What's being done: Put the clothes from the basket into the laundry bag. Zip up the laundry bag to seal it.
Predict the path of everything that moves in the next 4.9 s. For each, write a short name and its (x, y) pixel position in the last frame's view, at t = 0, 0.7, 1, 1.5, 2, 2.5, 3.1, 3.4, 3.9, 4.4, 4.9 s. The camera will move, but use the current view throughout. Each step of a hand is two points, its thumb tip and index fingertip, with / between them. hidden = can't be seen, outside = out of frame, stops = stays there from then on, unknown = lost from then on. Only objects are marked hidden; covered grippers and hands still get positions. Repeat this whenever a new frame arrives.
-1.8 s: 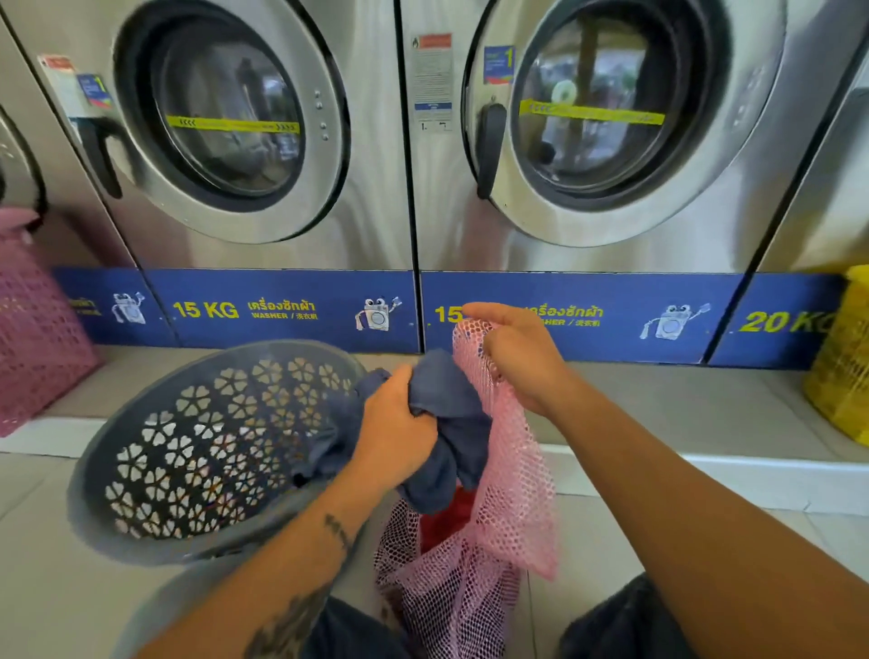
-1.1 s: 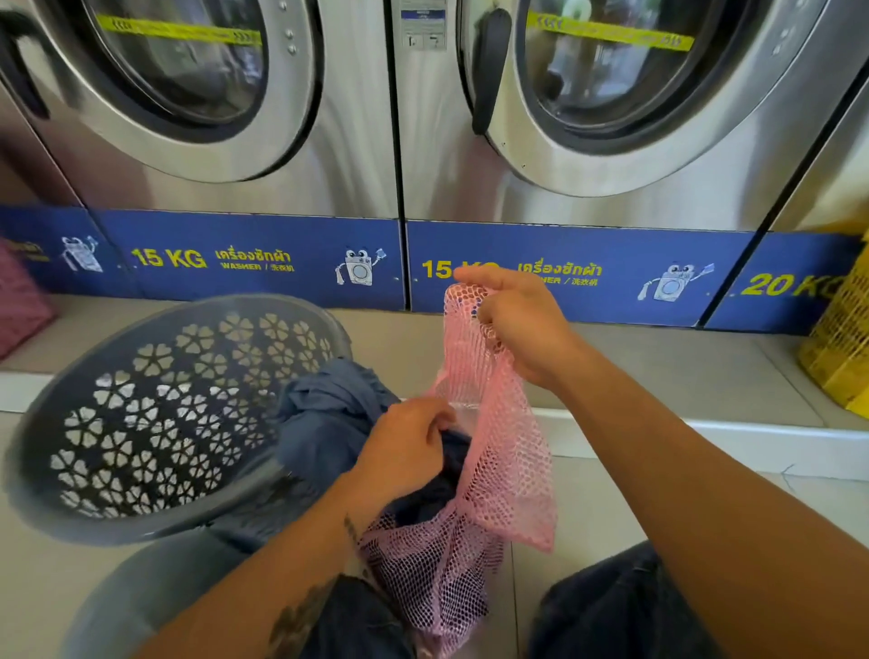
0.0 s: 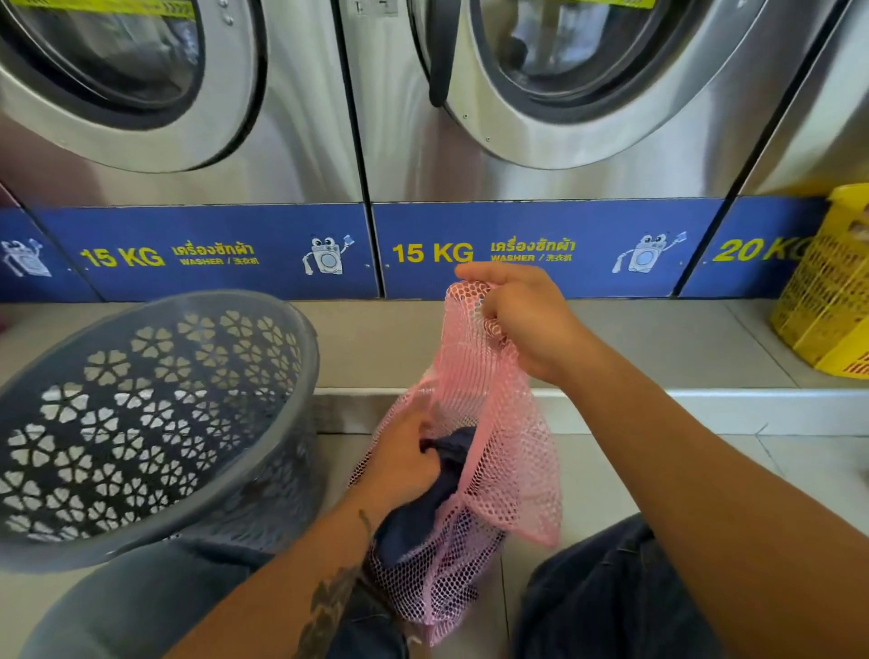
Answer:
pink mesh laundry bag: (475, 476) (464, 482) (471, 482) (460, 493) (459, 506) (429, 525) (443, 525) (442, 528) (440, 525) (452, 514) (472, 526)
dark blue garment: (424, 492) (446, 457) (448, 441) (439, 459) (439, 459) hidden hidden hidden hidden hidden hidden
left hand: (428, 452)/(448, 427) (445, 432)/(446, 423) (464, 481)/(470, 491) (407, 453)/(425, 449) (452, 530)/(450, 533) (456, 478)/(445, 472) (456, 455)/(464, 456) (464, 469)/(462, 460) (445, 466)/(452, 464) (446, 439)/(452, 438) (478, 449)/(485, 450)
right hand: (494, 314)/(457, 271) (476, 332)/(438, 286) (490, 337)/(451, 291) (479, 344)/(439, 297) (471, 346)/(434, 312) (468, 423)/(436, 405) (485, 458)/(478, 447) (478, 472)/(473, 468) (457, 466)/(453, 480) (509, 485)/(522, 503) (504, 465)/(500, 460)

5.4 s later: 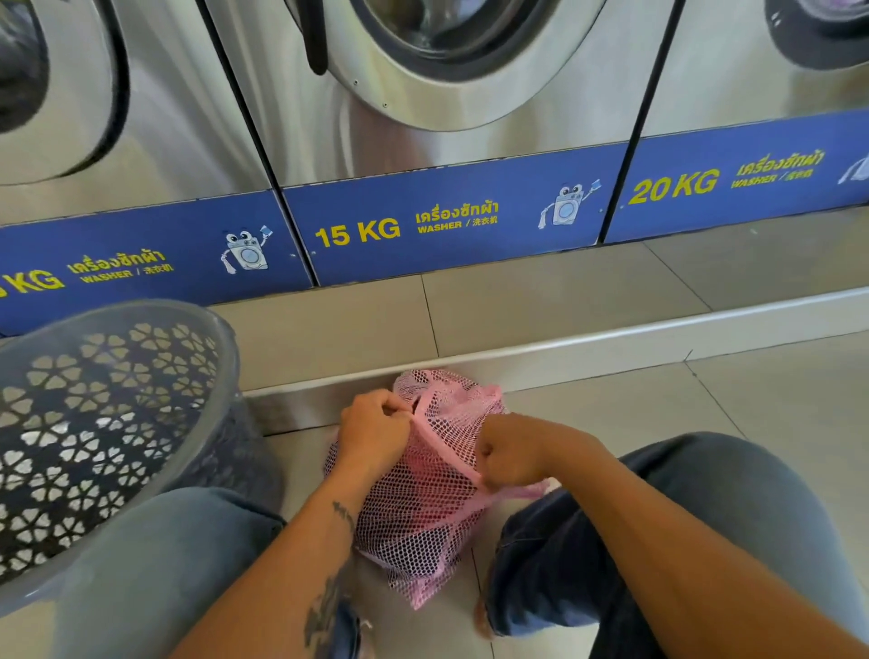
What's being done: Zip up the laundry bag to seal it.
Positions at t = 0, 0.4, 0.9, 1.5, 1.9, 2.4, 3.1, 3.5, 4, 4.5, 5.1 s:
pink mesh laundry bag: (428, 482) (415, 494) (410, 496) (420, 503) (419, 507) (417, 476) (419, 485) (413, 499) (425, 493) stops
left hand: (407, 413)/(418, 410) (415, 431)/(420, 428) (389, 424)/(397, 424) (402, 427)/(409, 423) (402, 429)/(409, 424) (367, 385)/(375, 387) (374, 371)/(379, 372) (380, 405)/(386, 407) (401, 410)/(405, 413) (394, 404)/(412, 392) (433, 412)/(427, 408)
right hand: (482, 479)/(492, 483) (426, 436)/(428, 454) (436, 506)/(455, 511) (402, 450)/(405, 471) (396, 460)/(404, 479) (449, 409)/(460, 420) (454, 379)/(437, 354) (404, 418)/(422, 429) (461, 419)/(461, 423) (438, 409)/(430, 422) (427, 406)/(432, 407)

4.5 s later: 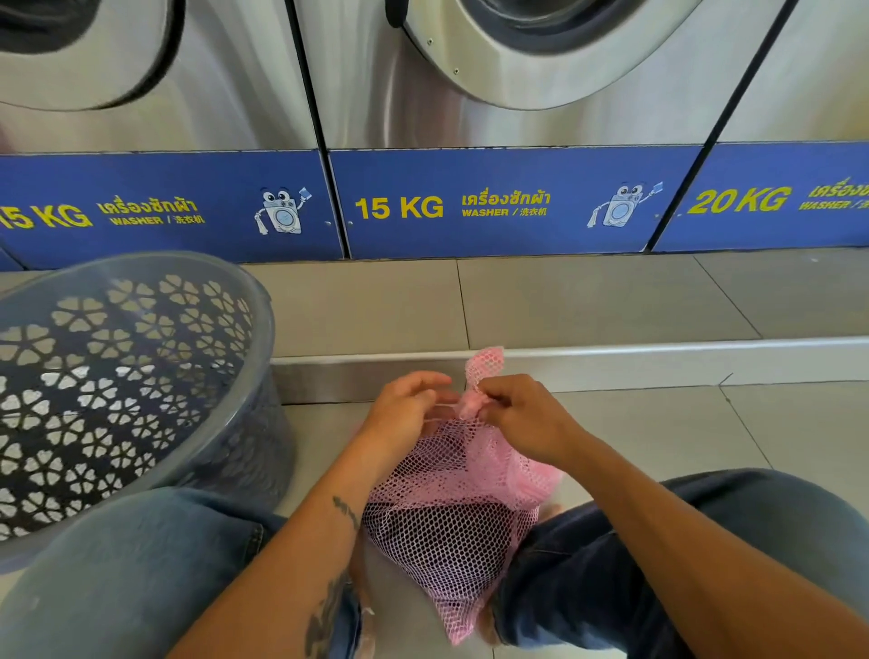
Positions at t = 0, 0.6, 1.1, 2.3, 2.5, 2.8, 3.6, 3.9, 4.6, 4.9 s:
pink mesh laundry bag: (455, 503) (459, 500) (464, 502) (435, 490) (434, 499) (432, 493) (442, 490) (442, 492) (443, 482) (440, 495)
left hand: (434, 397)/(455, 387) (474, 410)/(468, 405) (476, 403)/(475, 357) (418, 364)/(417, 336) (424, 369)/(424, 341) (419, 366)/(426, 337) (450, 381)/(456, 373) (457, 379)/(459, 368) (438, 354)/(444, 361) (451, 372)/(463, 376)
right hand: (481, 409)/(474, 422) (472, 404)/(476, 405) (488, 403)/(473, 405) (463, 368)/(472, 363) (438, 381)/(447, 373) (456, 374)/(457, 387) (467, 370)/(471, 389) (461, 372)/(458, 382) (513, 397)/(496, 380) (453, 379)/(461, 362)

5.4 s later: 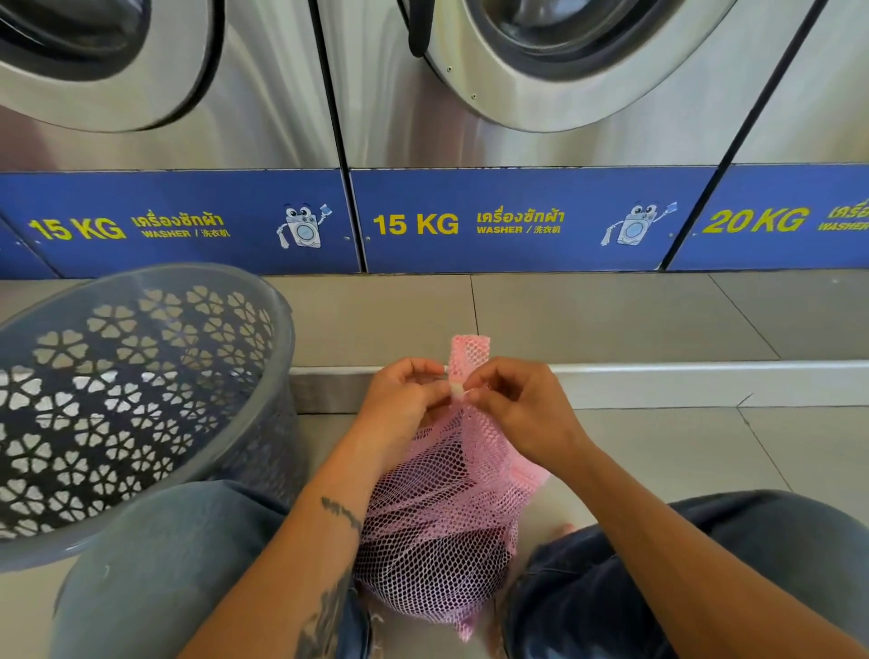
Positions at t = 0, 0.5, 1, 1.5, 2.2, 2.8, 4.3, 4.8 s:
left hand: (449, 390)/(448, 374) (437, 395)/(436, 375) (439, 396)/(436, 375) (445, 383)/(447, 370) (449, 385)/(453, 380) (458, 387)/(462, 379) (454, 400)/(464, 395) (446, 408)/(459, 399)
right hand: (465, 396)/(464, 393) (475, 391)/(471, 397) (475, 399)/(469, 400) (465, 391)/(463, 391) (462, 400)/(462, 394) (477, 397)/(466, 394) (476, 412)/(474, 416) (476, 412)/(472, 416)

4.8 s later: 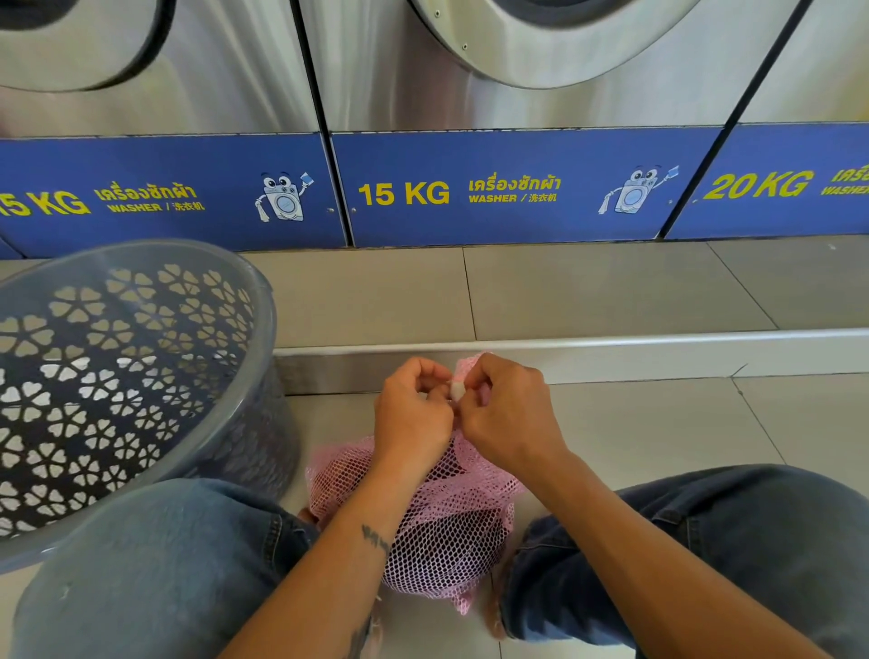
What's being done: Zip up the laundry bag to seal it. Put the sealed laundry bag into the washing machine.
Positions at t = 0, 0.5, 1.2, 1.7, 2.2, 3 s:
pink mesh laundry bag: (441, 500) (446, 498) (446, 488) (430, 489) (427, 480) (484, 376)
left hand: (440, 390)/(454, 381) (447, 399)/(449, 378) (467, 398)/(472, 377) (403, 517)/(387, 508) (438, 513)/(379, 481) (457, 364)/(452, 336)
right hand: (472, 395)/(468, 398) (474, 405)/(470, 400) (492, 360)/(486, 340) (495, 439)/(501, 413) (461, 440)/(497, 433) (520, 331)/(519, 327)

